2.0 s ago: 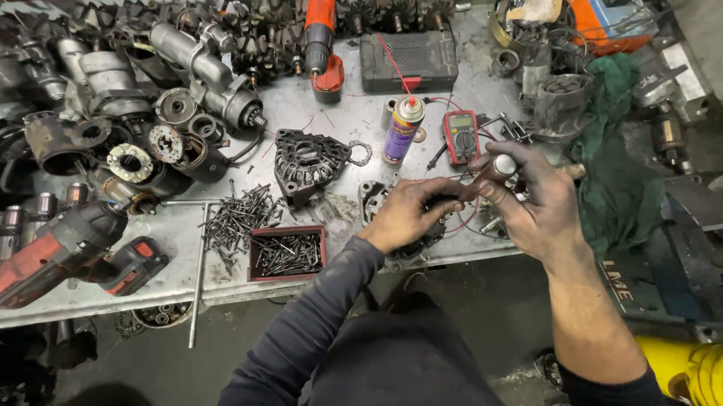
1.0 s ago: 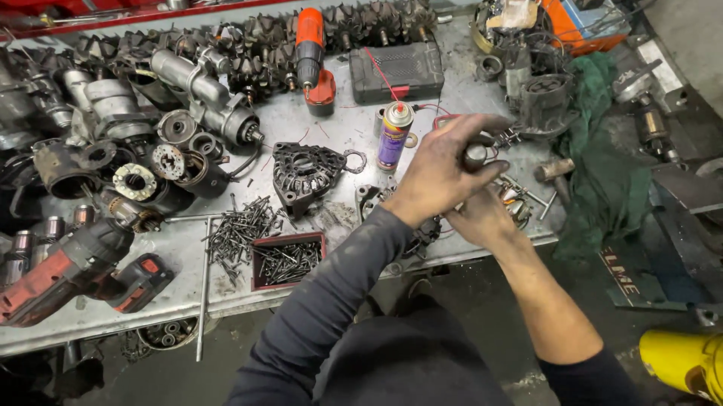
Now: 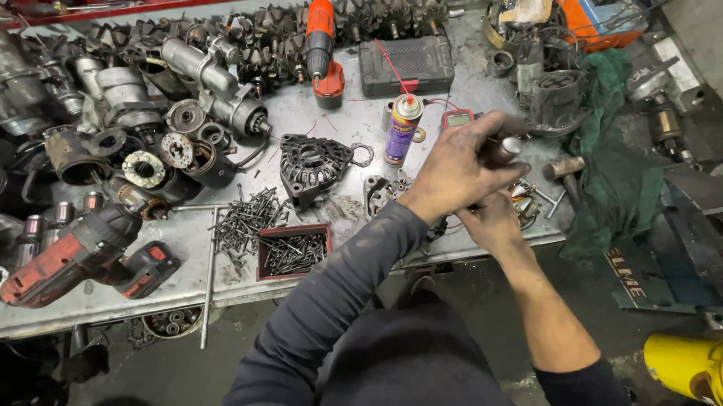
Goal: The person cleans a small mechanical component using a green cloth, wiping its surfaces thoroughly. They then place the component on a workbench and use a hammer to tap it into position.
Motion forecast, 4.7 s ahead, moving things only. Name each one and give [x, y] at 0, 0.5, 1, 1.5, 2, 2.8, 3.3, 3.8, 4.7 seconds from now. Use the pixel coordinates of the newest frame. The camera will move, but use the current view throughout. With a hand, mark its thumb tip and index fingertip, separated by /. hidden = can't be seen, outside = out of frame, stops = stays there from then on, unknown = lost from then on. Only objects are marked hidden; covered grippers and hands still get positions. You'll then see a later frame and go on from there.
brown-handled screwdriver with metal cap: [497, 158] [489, 153] [489, 156] [486, 157] [488, 160] [488, 162] [487, 160] [498, 170] [465, 186]
left hand: [525, 170]/[521, 130] [520, 164]/[517, 121] [523, 167]/[520, 128] [522, 167]/[520, 125] [518, 165]/[515, 126] [522, 170]/[519, 140] [530, 183]/[517, 128] [529, 192]/[514, 140] [509, 198]/[508, 149]
right hand: [454, 206]/[457, 187] [452, 205]/[454, 190] [454, 204]/[460, 188] [454, 203]/[457, 186] [452, 205]/[453, 190] [451, 211]/[456, 191] [454, 208]/[459, 193] [457, 215]/[465, 188] [444, 221]/[457, 204]

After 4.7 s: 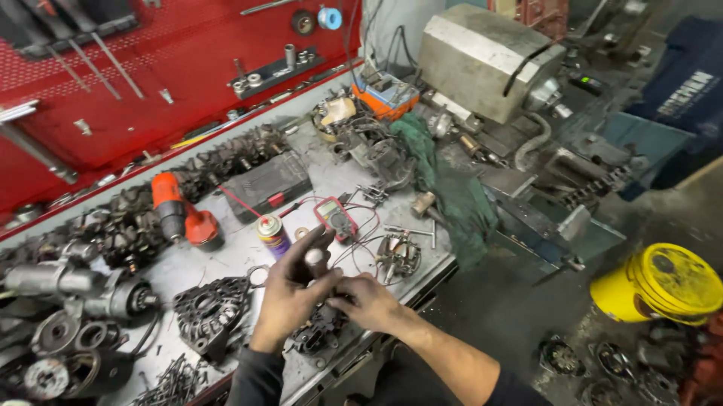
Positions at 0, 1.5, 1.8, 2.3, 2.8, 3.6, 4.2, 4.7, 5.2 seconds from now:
left hand: [339, 272]/[322, 234] [337, 270]/[319, 234] [332, 280]/[318, 244] [320, 282]/[307, 248] [323, 281]/[303, 246] [318, 276]/[294, 240] [326, 280]/[298, 247] [313, 284]/[293, 242] [313, 287]/[302, 247]

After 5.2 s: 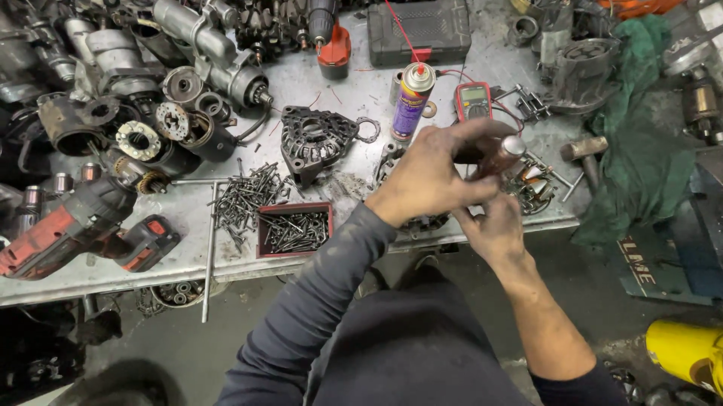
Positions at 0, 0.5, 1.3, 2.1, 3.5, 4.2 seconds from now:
brown-handled screwdriver with metal cap: [495, 167] [489, 179] [480, 170] [473, 180] [468, 192] [442, 191]
silver alternator housing with rectifier: [416, 196] [412, 200] [408, 203] [412, 204] [410, 207] [396, 197]
left hand: [498, 186]/[509, 135] [400, 179]/[387, 166] [400, 232]/[389, 208] [366, 188]/[368, 193] [392, 198]/[390, 203] [469, 225]/[441, 162]
right hand: [453, 203]/[469, 185] [447, 205]/[452, 188] [428, 209]/[428, 195] [427, 214]/[426, 205] [425, 222]/[423, 215] [432, 223]/[432, 203]

